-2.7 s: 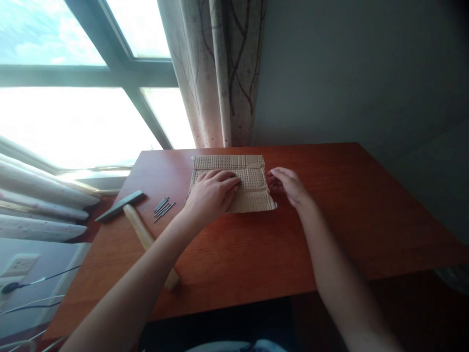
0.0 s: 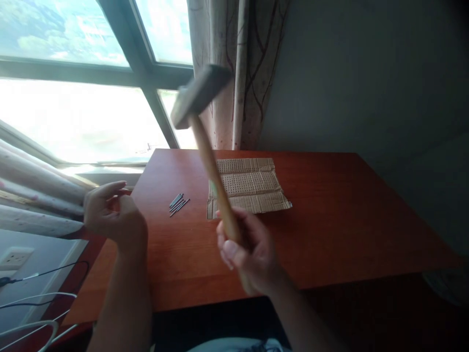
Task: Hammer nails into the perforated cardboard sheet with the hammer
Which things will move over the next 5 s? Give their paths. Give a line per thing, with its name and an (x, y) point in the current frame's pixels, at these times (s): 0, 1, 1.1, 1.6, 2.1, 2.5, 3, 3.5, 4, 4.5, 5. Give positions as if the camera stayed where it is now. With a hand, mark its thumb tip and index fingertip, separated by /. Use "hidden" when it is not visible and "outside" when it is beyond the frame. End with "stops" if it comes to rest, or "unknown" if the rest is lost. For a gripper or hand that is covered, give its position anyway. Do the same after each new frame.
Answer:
perforated cardboard sheet: (246, 185) (246, 185) (246, 185) (246, 185) (246, 185) (246, 185) (243, 189) (236, 202) (232, 202) (229, 202) (233, 200)
wooden-handled hammer: (214, 174) (306, 198) (304, 198) (299, 199) stops
right hand: (219, 242)/(217, 216) (305, 205)/(307, 212) (303, 205)/(304, 211) (298, 205)/(297, 208) (296, 206)/(297, 208) (306, 188)/(303, 184) (274, 182)/(262, 182) (272, 192)/(267, 190) (266, 189)/(265, 185) (264, 189)/(262, 184) (255, 187)/(247, 182)

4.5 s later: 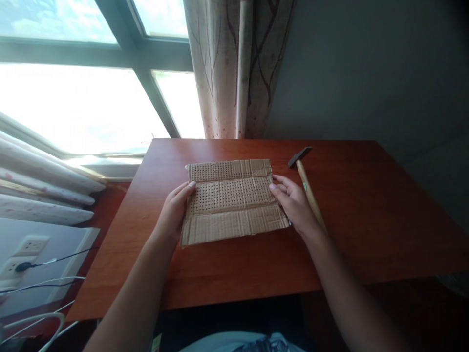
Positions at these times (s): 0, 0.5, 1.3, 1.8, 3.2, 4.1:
left hand: (198, 185)/(204, 184) (223, 187)/(229, 175) (242, 198)/(246, 182) (199, 189)/(202, 176) (186, 196)/(183, 185) (184, 194)/(182, 183)
right hand: (272, 184)/(269, 178) (261, 182)/(252, 176) (258, 187)/(247, 174) (266, 178)/(257, 169) (283, 171)/(276, 172) (281, 172)/(275, 174)

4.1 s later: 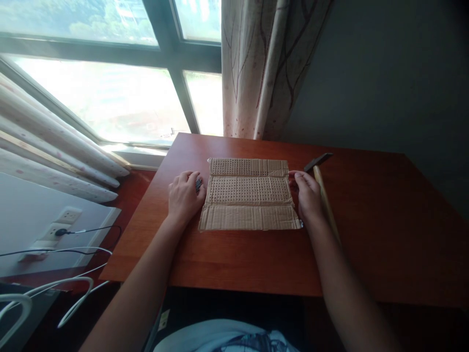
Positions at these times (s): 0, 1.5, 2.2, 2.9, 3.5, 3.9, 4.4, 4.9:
left hand: (202, 185)/(201, 175) (200, 210)/(201, 188) (198, 198)/(202, 183) (203, 191)/(204, 179) (201, 192)/(201, 179) (200, 188)/(195, 183) (198, 185)/(194, 181) (202, 180)/(203, 180)

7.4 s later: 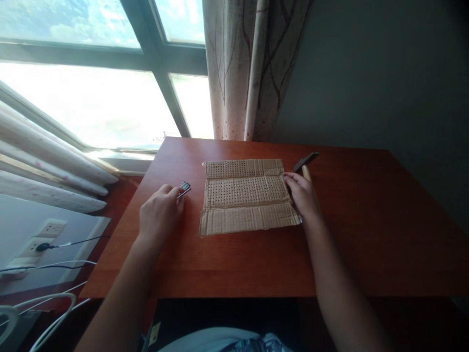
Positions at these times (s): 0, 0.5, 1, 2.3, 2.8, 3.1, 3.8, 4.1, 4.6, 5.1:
single metal nail: (184, 194) (186, 192) (191, 197) (249, 159) (245, 157) (245, 156) (246, 156) (261, 154) (262, 162) (262, 162)
left hand: (184, 196)/(183, 195) (188, 193)/(185, 193) (190, 195)/(186, 199) (247, 161)/(249, 160) (243, 157)/(245, 157) (243, 157)/(245, 158) (246, 156)/(246, 159) (260, 153)/(260, 154) (260, 161)/(262, 161) (261, 161)/(262, 162)

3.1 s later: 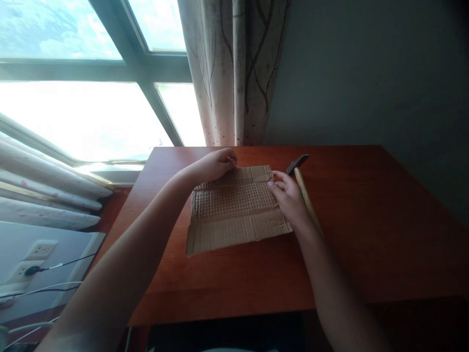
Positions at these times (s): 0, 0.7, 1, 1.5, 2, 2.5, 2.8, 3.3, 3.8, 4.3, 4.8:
wooden-handled hammer: (306, 198) (306, 198) (306, 198) (306, 198) (306, 198) (306, 198) (308, 200) (316, 190) (305, 175) (302, 173) (305, 177)
single metal nail: (234, 164) (236, 164) (250, 162) (252, 169) stops
left hand: (233, 165)/(234, 166) (235, 164)/(236, 167) (248, 160)/(249, 162) (249, 168)/(252, 168) (250, 168)/(252, 168) (251, 170)/(253, 170) (251, 170)/(253, 171) (252, 170)/(254, 171) (251, 169)/(254, 171) (251, 170)/(255, 171) (249, 174)/(252, 170)
right hand: (269, 182)/(269, 174) (269, 179)/(269, 173) (269, 179)/(268, 174) (269, 179)/(268, 174) (269, 179)/(268, 174) (272, 178)/(270, 174) (301, 188)/(306, 184) (310, 184)/(311, 196) (305, 179)/(316, 194) stops

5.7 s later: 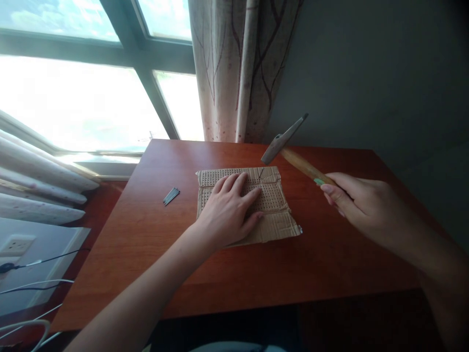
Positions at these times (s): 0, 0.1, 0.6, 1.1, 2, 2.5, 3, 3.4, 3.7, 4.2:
wooden-handled hammer: (317, 177) (315, 179) (311, 181) (312, 178) (302, 184) (366, 156) (355, 162) (356, 165) (350, 167) (351, 165)
right hand: (321, 187)/(327, 199) (322, 189)/(324, 198) (315, 190)/(317, 196) (317, 189)/(319, 196) (307, 193)/(312, 203) (340, 161)/(342, 183) (330, 160)/(327, 179) (328, 166)/(323, 176) (332, 160)/(329, 183) (325, 161)/(328, 183)

